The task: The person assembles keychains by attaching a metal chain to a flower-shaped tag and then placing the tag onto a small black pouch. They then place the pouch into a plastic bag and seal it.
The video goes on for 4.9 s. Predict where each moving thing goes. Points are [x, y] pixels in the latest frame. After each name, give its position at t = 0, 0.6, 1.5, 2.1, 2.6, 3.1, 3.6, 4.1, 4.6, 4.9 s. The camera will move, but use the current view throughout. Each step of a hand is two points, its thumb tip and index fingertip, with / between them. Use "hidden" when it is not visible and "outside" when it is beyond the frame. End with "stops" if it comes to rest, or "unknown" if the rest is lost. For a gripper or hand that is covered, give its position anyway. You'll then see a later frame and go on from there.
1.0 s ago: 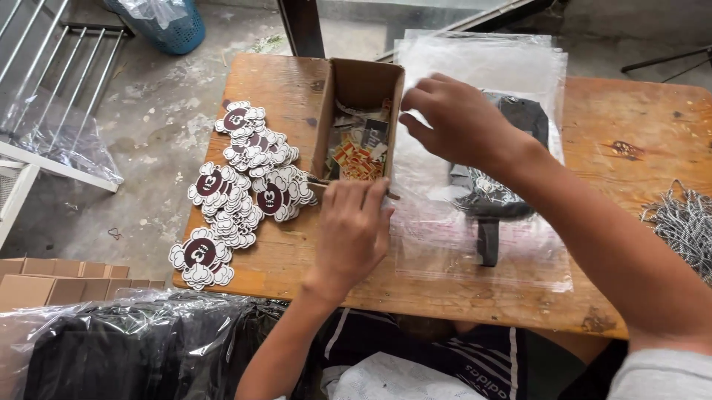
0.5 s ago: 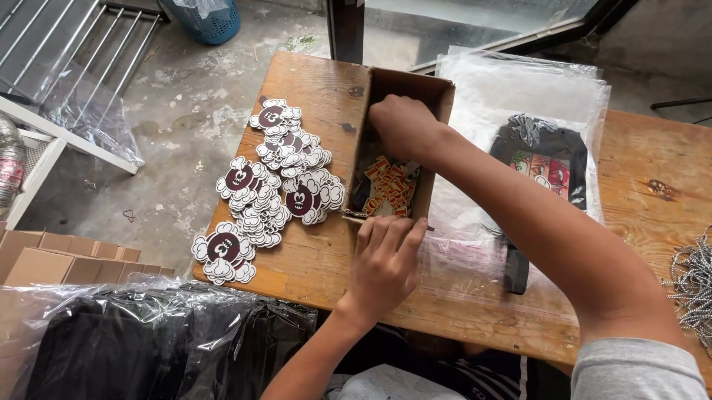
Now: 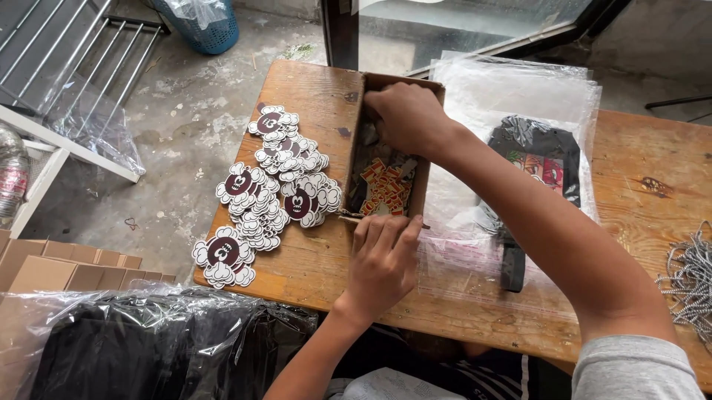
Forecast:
clear plastic bag: [510, 200] [510, 200] [510, 200] [510, 200] [533, 201] [518, 199] [538, 202] [535, 214] [533, 196] [537, 191]
black lettered strip sticker: hidden [587, 207] [421, 117] [568, 225] [562, 293] [524, 184] [553, 172] stops
black lettered strip sticker: hidden hidden [390, 114] [399, 144] stops
left hand: [415, 238]/[423, 216] [489, 252]/[500, 242] [505, 299]/[511, 286] [489, 291]/[503, 261] [512, 260]/[518, 257] [532, 274]/[547, 275] [492, 285]/[539, 257] [431, 279]/[459, 260] [426, 258]/[444, 255] [467, 213]/[464, 207]
right hand: [383, 121]/[377, 114] [613, 202]/[635, 188] [439, 103]/[435, 102] [601, 224]/[620, 221] [560, 332]/[566, 307] [492, 210]/[500, 192] [486, 256]/[597, 216] [615, 318]/[612, 298] [613, 276]/[598, 264] [624, 223]/[604, 242]

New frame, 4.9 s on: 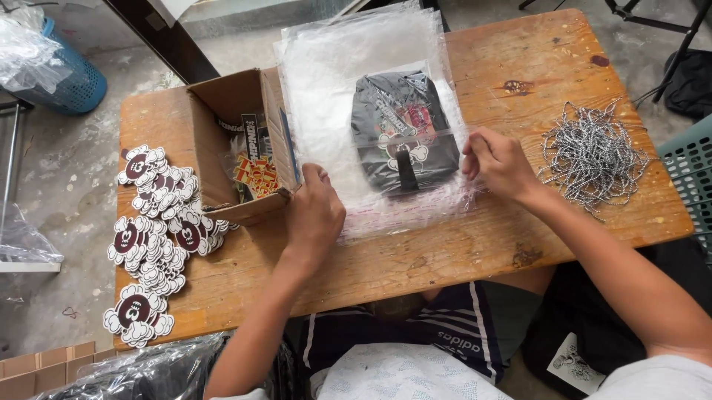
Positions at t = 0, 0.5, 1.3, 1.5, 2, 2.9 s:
black pouch with strap: [403, 131] [403, 131] [397, 131] [410, 131] [323, 294] outside
clear plastic bag: [384, 136] [385, 136] [392, 138] [406, 136] [303, 308] outside
left hand: [329, 181]/[326, 177] [333, 210]/[323, 161] [385, 190]/[397, 154] [394, 157]/[382, 110] [258, 332]/[206, 312] outside
right hand: [470, 135]/[462, 158] [458, 137]/[459, 156] [398, 184]/[397, 156] [418, 132]/[420, 113] [372, 263]/[359, 244] [198, 365]/[200, 353]

